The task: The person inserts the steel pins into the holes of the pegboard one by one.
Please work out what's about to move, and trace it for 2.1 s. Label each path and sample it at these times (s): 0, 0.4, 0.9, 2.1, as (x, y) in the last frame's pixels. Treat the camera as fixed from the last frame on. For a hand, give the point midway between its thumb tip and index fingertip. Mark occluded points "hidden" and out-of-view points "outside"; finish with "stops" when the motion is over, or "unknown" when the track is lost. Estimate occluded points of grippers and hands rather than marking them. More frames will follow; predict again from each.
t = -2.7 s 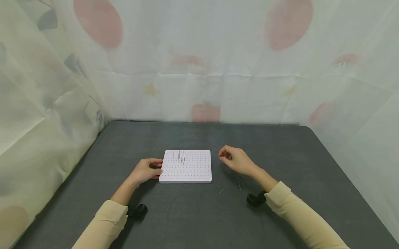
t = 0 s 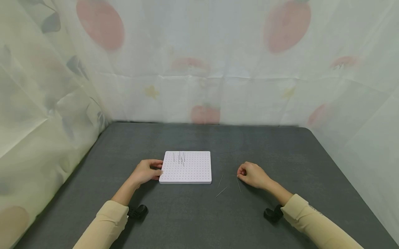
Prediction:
thin steel pin: (236, 175) (237, 175) (236, 171) (216, 161)
right hand: (235, 178) (235, 177) (233, 171) (212, 159)

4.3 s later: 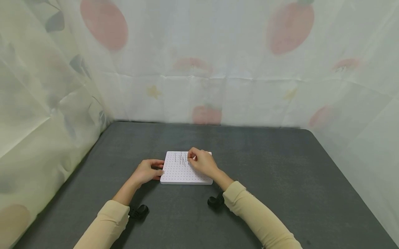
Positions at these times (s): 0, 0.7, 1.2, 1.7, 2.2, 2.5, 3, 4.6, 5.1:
right hand: (185, 159) (185, 161) (192, 161) (201, 164) (217, 169) (225, 172) (234, 179) (236, 183) (236, 184)

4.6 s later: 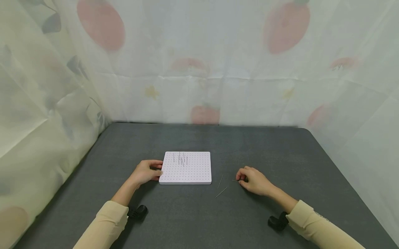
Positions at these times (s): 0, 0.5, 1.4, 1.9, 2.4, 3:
thin steel pin: (238, 183) (238, 183) (237, 181) (231, 172) (223, 166) (212, 160)
right hand: (234, 183) (235, 184) (234, 182) (228, 171) (220, 165) (209, 159)

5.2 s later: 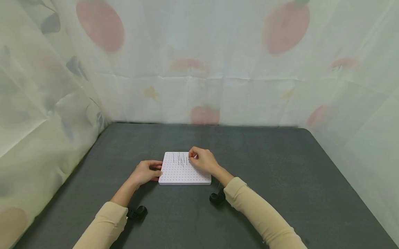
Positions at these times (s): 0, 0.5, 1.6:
right hand: (185, 159) (185, 159) (203, 164)

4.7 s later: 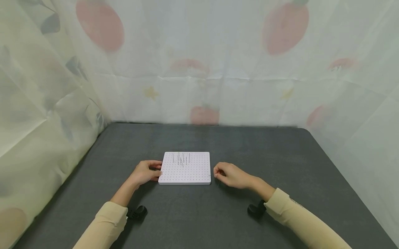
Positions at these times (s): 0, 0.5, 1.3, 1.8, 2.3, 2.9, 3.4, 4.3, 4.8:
thin steel pin: (214, 176) (207, 167) (194, 163) (189, 163) stops
right hand: (211, 177) (204, 168) (190, 162) (186, 162) (185, 162) (186, 163) (186, 164) (204, 171) (213, 178)

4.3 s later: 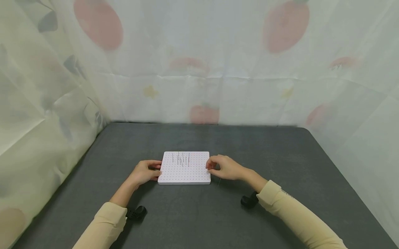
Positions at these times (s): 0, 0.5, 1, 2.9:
thin steel pin: (218, 183) (218, 183) (219, 181) (216, 171)
right hand: (204, 171) (212, 178) (215, 180) (213, 172)

